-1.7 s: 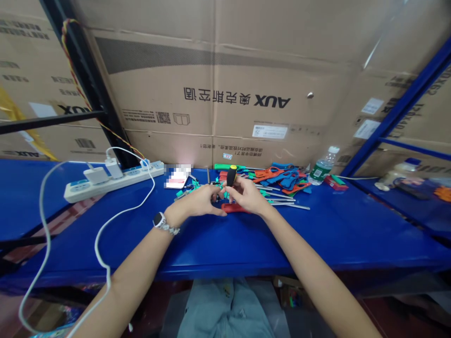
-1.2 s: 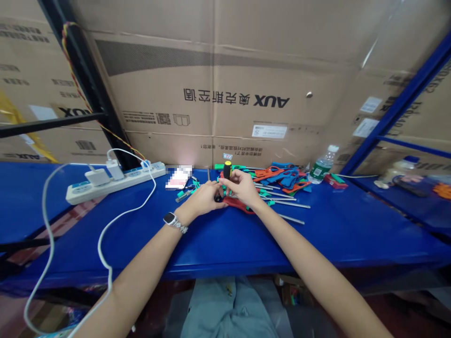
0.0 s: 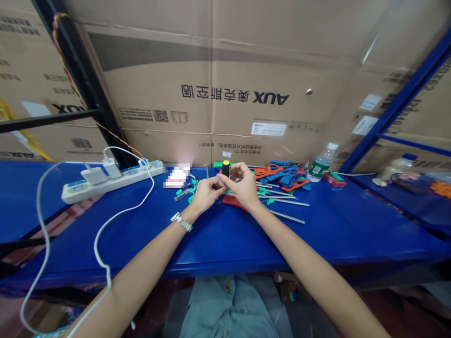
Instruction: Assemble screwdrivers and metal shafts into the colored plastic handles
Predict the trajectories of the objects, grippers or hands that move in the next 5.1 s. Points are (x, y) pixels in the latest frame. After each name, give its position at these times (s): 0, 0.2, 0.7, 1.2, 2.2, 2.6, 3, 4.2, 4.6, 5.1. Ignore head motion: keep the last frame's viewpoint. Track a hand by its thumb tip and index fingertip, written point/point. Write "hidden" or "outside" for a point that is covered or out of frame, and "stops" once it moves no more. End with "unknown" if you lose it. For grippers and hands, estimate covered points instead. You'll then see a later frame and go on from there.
left hand: (229, 187)/(224, 192) (230, 186)/(225, 190) (230, 187)/(227, 190) (229, 187)/(231, 191) (225, 188)/(224, 192) (226, 189)/(222, 191) (226, 176)/(227, 169) (230, 177)/(226, 170) (229, 174)/(229, 166) (224, 176)/(223, 178)
right hand: (218, 174)/(229, 171) (221, 174)/(225, 172) (219, 180)/(226, 175) (223, 174)/(223, 174) (219, 182)/(226, 180) (222, 184)/(228, 186) (224, 187)/(227, 188) (222, 188)/(227, 193) stops

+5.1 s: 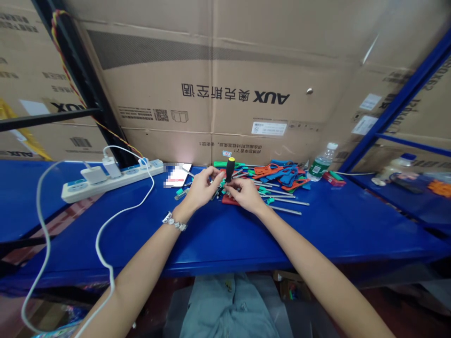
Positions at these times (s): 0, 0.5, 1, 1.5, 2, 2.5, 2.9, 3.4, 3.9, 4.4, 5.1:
black and yellow screwdriver: (230, 171) (240, 165) (240, 165) (239, 166) (239, 167) (243, 166) (244, 167) (244, 166) (241, 167) stops
left hand: (224, 175)/(223, 177) (225, 197)/(226, 199) (223, 197)/(224, 200) (223, 196)/(224, 200) (225, 197)/(223, 195) (226, 196)/(222, 200) (225, 198)/(225, 197) (226, 195)/(224, 202) (224, 194)/(225, 197) stops
right hand: (225, 187)/(225, 191) (230, 177)/(236, 182) stops

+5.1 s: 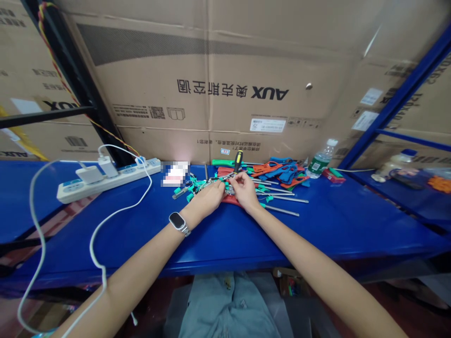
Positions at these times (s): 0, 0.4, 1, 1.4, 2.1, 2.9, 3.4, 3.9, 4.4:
black and yellow screwdriver: (237, 163) (237, 159) (240, 170) (236, 172) (232, 172) (228, 171) (226, 168) stops
left hand: (224, 192)/(223, 195) (223, 202)/(224, 195) (226, 202)/(224, 197) (226, 202)/(225, 197) (227, 199)/(228, 195) (227, 191)/(221, 194) stops
right hand: (229, 177)/(236, 180) (227, 178)/(235, 176) (226, 179)/(231, 173) (225, 181)/(230, 177) (223, 185)/(223, 179) (219, 185)/(227, 187) (222, 182)/(223, 188) (220, 185)/(229, 187) (225, 183)/(227, 188)

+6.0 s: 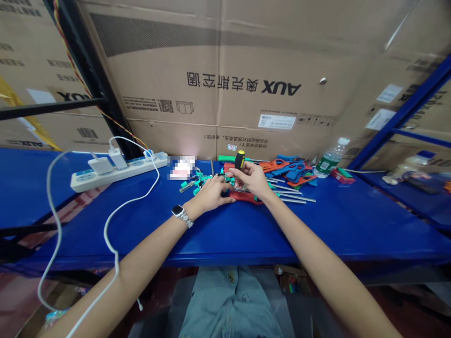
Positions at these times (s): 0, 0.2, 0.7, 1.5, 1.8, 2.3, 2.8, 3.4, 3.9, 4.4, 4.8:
black and yellow screwdriver: (238, 164) (239, 163) (233, 162) (233, 162) (239, 165) (228, 165) (242, 156) (252, 162) stops
left hand: (234, 200)/(234, 193) (234, 200)/(234, 193) (234, 200)/(233, 193) (234, 200)/(233, 192) (234, 199)/(233, 191) (233, 199)/(232, 192) (234, 200)/(234, 192) (230, 192)/(226, 192) (229, 191)/(226, 195) (225, 190)/(227, 195) (227, 187)/(227, 192)
right hand: (230, 169)/(236, 172) (230, 167)/(231, 170) (227, 169)/(229, 173) (225, 170)/(231, 173) (226, 172)/(230, 170) (220, 176)/(226, 173) (238, 164)/(232, 167) (243, 163)/(240, 173) (236, 166)/(240, 173) stops

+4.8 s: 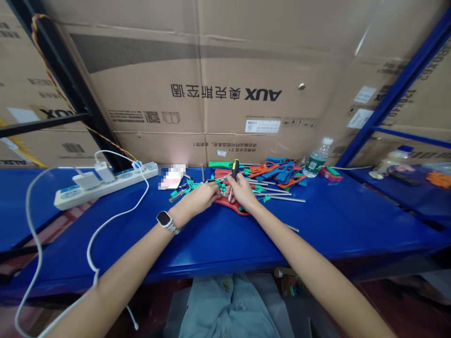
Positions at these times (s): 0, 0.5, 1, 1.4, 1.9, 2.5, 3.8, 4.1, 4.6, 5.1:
black and yellow screwdriver: (235, 172) (230, 191) (222, 195) (216, 198) stops
red utility lighter with long metal shaft: (235, 207) (231, 198) (228, 201) (227, 199) (229, 200) (230, 189) (236, 185) (239, 185) (236, 187) (233, 197)
left hand: (218, 194)/(218, 199) (211, 183)/(211, 185) (211, 183)/(211, 184) (210, 183)/(210, 183) (211, 183)/(212, 184) (218, 166)/(217, 173) (218, 171)/(215, 182) (218, 187)/(219, 192) (218, 187)/(219, 192) (221, 194)/(228, 186)
right hand: (224, 175)/(229, 179) (235, 196)/(233, 197) (232, 204)/(233, 201) (230, 205)/(229, 204) (229, 196)/(230, 194) (221, 176)/(218, 177) (227, 172)/(227, 177) (229, 171)/(233, 177) (226, 175)/(227, 181) (224, 184)/(223, 200)

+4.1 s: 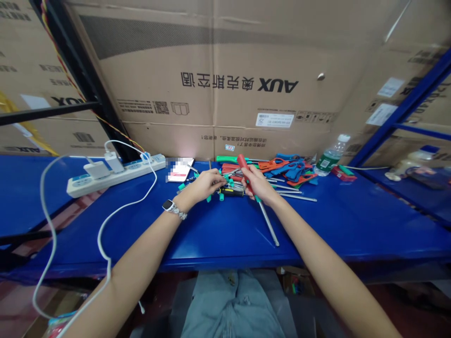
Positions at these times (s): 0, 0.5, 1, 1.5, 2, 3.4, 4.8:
red utility lighter with long metal shaft: (248, 180) (245, 182) (241, 192) (225, 175) (242, 195) (241, 217) (248, 202)
left hand: (226, 181)/(226, 186) (226, 182)/(227, 186) (229, 188)/(237, 181) (218, 184)/(215, 181) (231, 171)/(225, 182) (198, 143)/(202, 156) (221, 174)/(220, 172)
right hand: (238, 165)/(242, 172) (235, 169)/(235, 175) (232, 179)/(231, 194) (228, 180)/(227, 173) (237, 164)/(235, 174) (219, 185)/(220, 192) (238, 167)/(236, 174)

